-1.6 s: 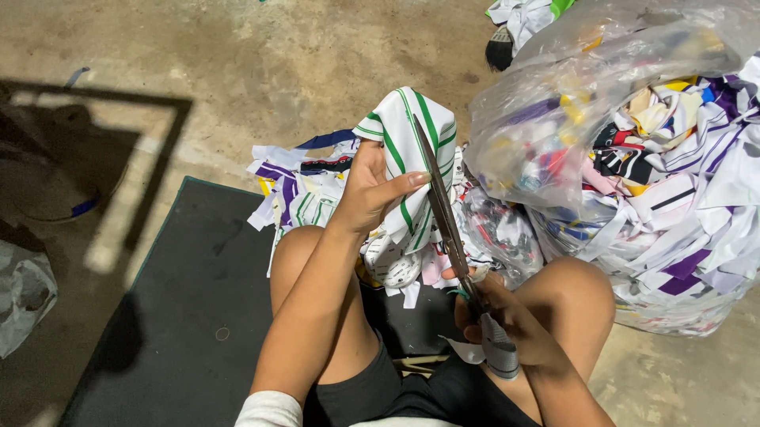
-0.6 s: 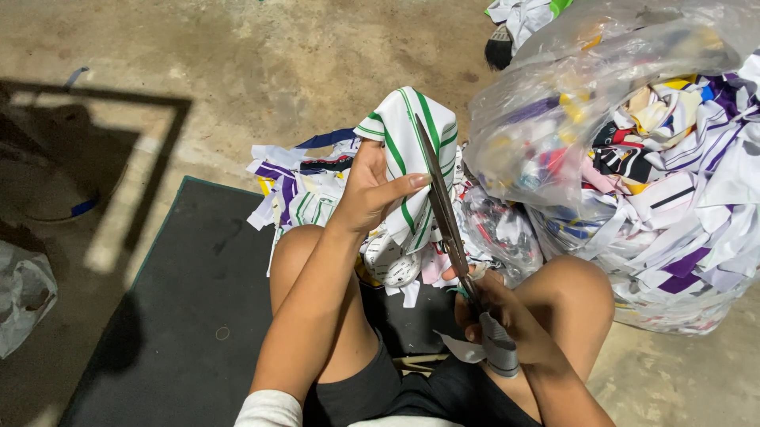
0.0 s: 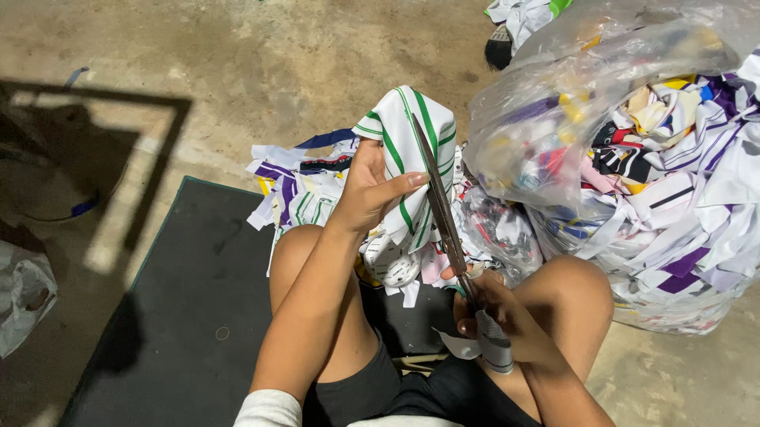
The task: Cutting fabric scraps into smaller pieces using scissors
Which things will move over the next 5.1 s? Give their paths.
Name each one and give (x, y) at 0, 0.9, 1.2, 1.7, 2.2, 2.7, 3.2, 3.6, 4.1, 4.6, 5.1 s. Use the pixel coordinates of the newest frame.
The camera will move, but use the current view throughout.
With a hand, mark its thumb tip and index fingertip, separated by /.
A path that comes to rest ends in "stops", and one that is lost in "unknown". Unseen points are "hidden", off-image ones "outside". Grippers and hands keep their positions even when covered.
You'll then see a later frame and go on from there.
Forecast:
large metal scissors with cloth-wrapped handle: (452, 249) (450, 248) (449, 248) (450, 249) (450, 247) (449, 246) (464, 252) (532, 214) (537, 206) (574, 202) (543, 203)
white fabric piece with green stripes: (408, 153) (408, 153) (407, 152) (407, 152) (407, 152) (407, 151) (393, 145) (407, 171) (451, 242) (461, 252) (462, 223)
left hand: (422, 177)/(407, 112) (423, 175)/(411, 115) (421, 177)/(405, 111) (420, 176)/(405, 114) (420, 176)/(401, 107) (420, 176)/(405, 113) (392, 154)/(374, 118) (382, 142)/(401, 145) (467, 219)/(477, 218) (479, 199)/(435, 214) (459, 180)/(468, 184)
right hand: (468, 335)/(466, 293) (470, 336)/(474, 280) (467, 343)/(477, 281) (469, 324)/(465, 285) (470, 318)/(462, 282) (459, 324)/(464, 284) (491, 272)/(453, 289) (509, 312)/(497, 247) (488, 278)/(512, 236) (493, 256)/(530, 233) (522, 245)/(518, 230)

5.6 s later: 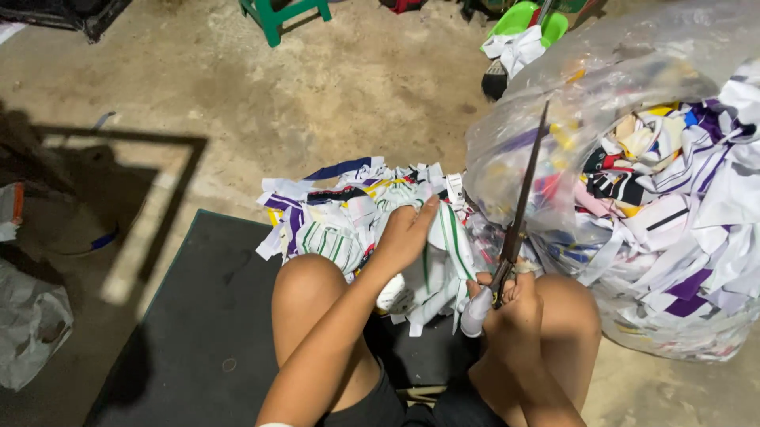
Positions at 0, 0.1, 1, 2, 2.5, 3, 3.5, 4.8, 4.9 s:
large metal scissors with cloth-wrapped handle: (515, 232) (513, 232) (526, 228) (519, 231) (535, 229) (551, 229) (523, 243) (452, 297) (451, 297)
white fabric piece with green stripes: (444, 251) (443, 250) (453, 283) (446, 243) (452, 258) (460, 270) (428, 248) (380, 199) (381, 200)
left hand: (436, 199)/(410, 231) (435, 196)/(406, 225) (473, 246)/(484, 239) (433, 201)/(432, 179) (472, 232)/(445, 219) (454, 243)/(454, 239) (426, 204)/(424, 202) (363, 166)/(357, 165) (363, 166)/(357, 164)
right hand: (471, 290)/(499, 262) (470, 288)/(496, 260) (483, 284)/(504, 255) (506, 275)/(504, 259) (478, 280)/(518, 253) (491, 274)/(529, 252) (493, 301)/(498, 259) (483, 317)/(443, 317) (474, 351)/(449, 317)

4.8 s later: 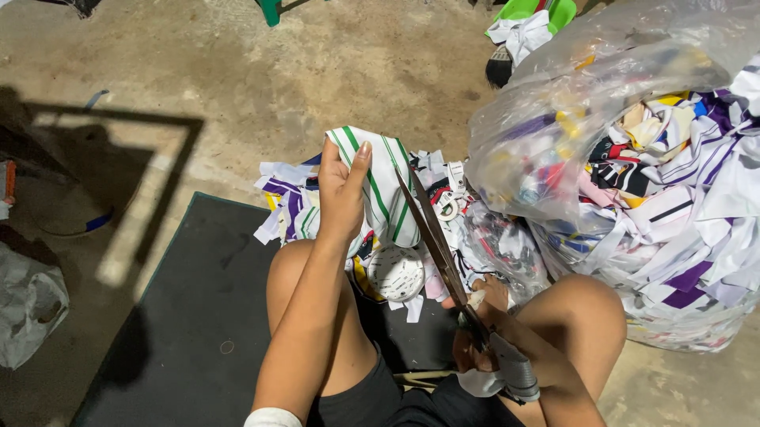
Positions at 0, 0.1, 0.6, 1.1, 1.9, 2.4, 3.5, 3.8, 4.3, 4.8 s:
large metal scissors with cloth-wrapped handle: (452, 282) (452, 283) (456, 275) (458, 269) (460, 268) (460, 268) (459, 267) (458, 266) (459, 265) (491, 267)
white fabric piece with green stripes: (382, 181) (383, 182) (397, 192) (403, 191) (403, 198) (404, 197) (402, 197) (402, 197) (403, 197) (396, 185)
left hand: (365, 146)/(359, 145) (365, 146)/(359, 144) (384, 155)/(376, 148) (394, 163)/(389, 150) (389, 167)/(385, 147) (389, 166)/(381, 148) (388, 168)/(380, 147) (388, 167)/(381, 152) (388, 166)/(381, 152) (376, 149)/(370, 143)
right hand: (484, 303)/(443, 303) (474, 336)/(448, 302) (478, 315)/(443, 297) (471, 342)/(453, 293) (482, 303)/(456, 295) (476, 326)/(462, 297) (490, 303)/(456, 304) (487, 295)/(454, 303) (484, 307)/(460, 307) (505, 284)/(482, 295)

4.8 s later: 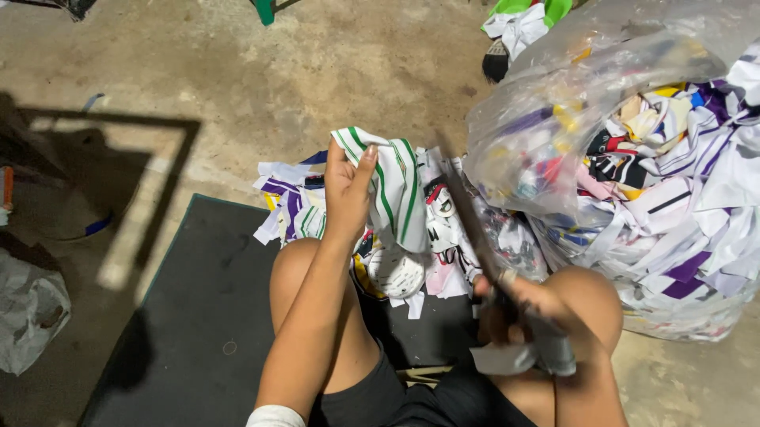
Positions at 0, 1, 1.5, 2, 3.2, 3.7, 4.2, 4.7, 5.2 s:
large metal scissors with cloth-wrapped handle: (489, 263) (514, 122) (492, 125) (508, 124) (528, 130) (523, 143) (548, 131) (537, 135) (617, 158)
white fabric piece with green stripes: (393, 184) (443, 196) (432, 188) (442, 195) (448, 200) (437, 198) (451, 199) (450, 232) (441, 218)
left hand: (372, 148)/(366, 143) (420, 164)/(425, 178) (402, 145)/(411, 146) (407, 166)/(406, 172) (431, 167)/(434, 162) (412, 167)/(415, 163) (479, 214)/(471, 189) (454, 215)/(451, 198) (440, 186)/(446, 197)
right hand: (504, 280)/(481, 292) (479, 177)/(493, 155) (483, 188)/(504, 182) (495, 185)/(513, 186) (512, 190)/(524, 184) (495, 183)/(515, 181) (501, 200)/(524, 171) (480, 206)/(517, 158) (523, 203)/(574, 169)

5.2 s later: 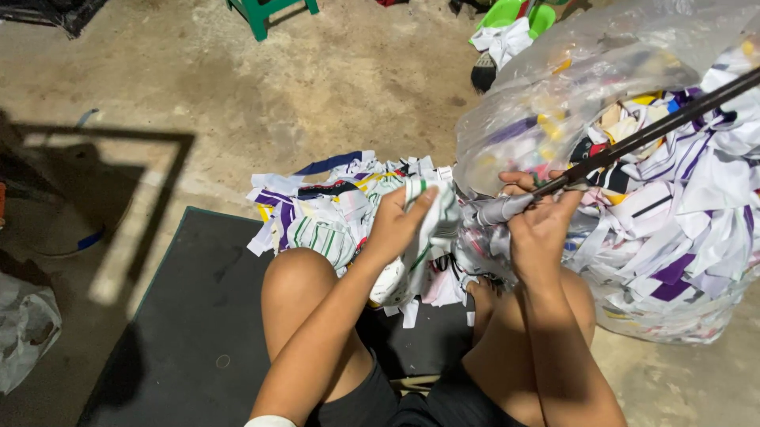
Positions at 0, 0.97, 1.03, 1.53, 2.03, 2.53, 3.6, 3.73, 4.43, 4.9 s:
large metal scissors with cloth-wrapped handle: (594, 164) (492, 256) (482, 265) (452, 292) (450, 282) (449, 284) (447, 280) (446, 279) (448, 278) (446, 271)
white fabric piece with green stripes: (429, 225) (404, 209) (405, 206) (358, 173) (372, 187) (371, 189) (372, 188) (369, 187) (373, 188) (376, 191)
left hand: (427, 194)/(433, 204) (397, 178)/(396, 173) (393, 179)/(388, 164) (359, 174)/(353, 140) (363, 182)/(356, 188) (367, 186)/(360, 187) (373, 188)/(378, 165) (369, 185)/(370, 153) (378, 193)/(370, 197) (386, 201)/(360, 208)
right hand: (507, 208)/(554, 175) (520, 304)/(488, 283) (524, 294)/(474, 288) (490, 319)/(454, 325) (490, 314)/(451, 316) (483, 347)/(458, 311) (489, 366)/(478, 300) (480, 354)/(454, 308) (480, 342)/(443, 310) (473, 350)/(448, 312)

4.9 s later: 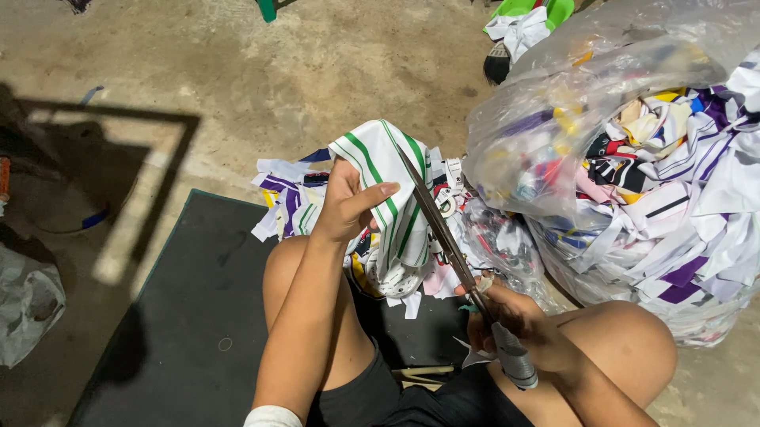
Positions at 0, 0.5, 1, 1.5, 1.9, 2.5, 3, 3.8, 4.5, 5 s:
left hand: (400, 189)/(373, 195) (395, 190)/(348, 192) (397, 187)/(368, 199) (396, 186)/(377, 191) (394, 186)/(373, 191) (398, 188)/(384, 146) (398, 187)/(379, 186) (391, 188)/(357, 181) (398, 190)/(381, 152) (398, 190)/(388, 148)
right hand: (483, 344)/(459, 305) (479, 329)/(461, 294) (482, 322)/(463, 303) (487, 321)/(461, 294) (480, 331)/(458, 294) (486, 335)/(457, 292) (482, 328)/(467, 305) (507, 320)/(460, 296) (478, 332)/(459, 295) (479, 334)/(461, 294)

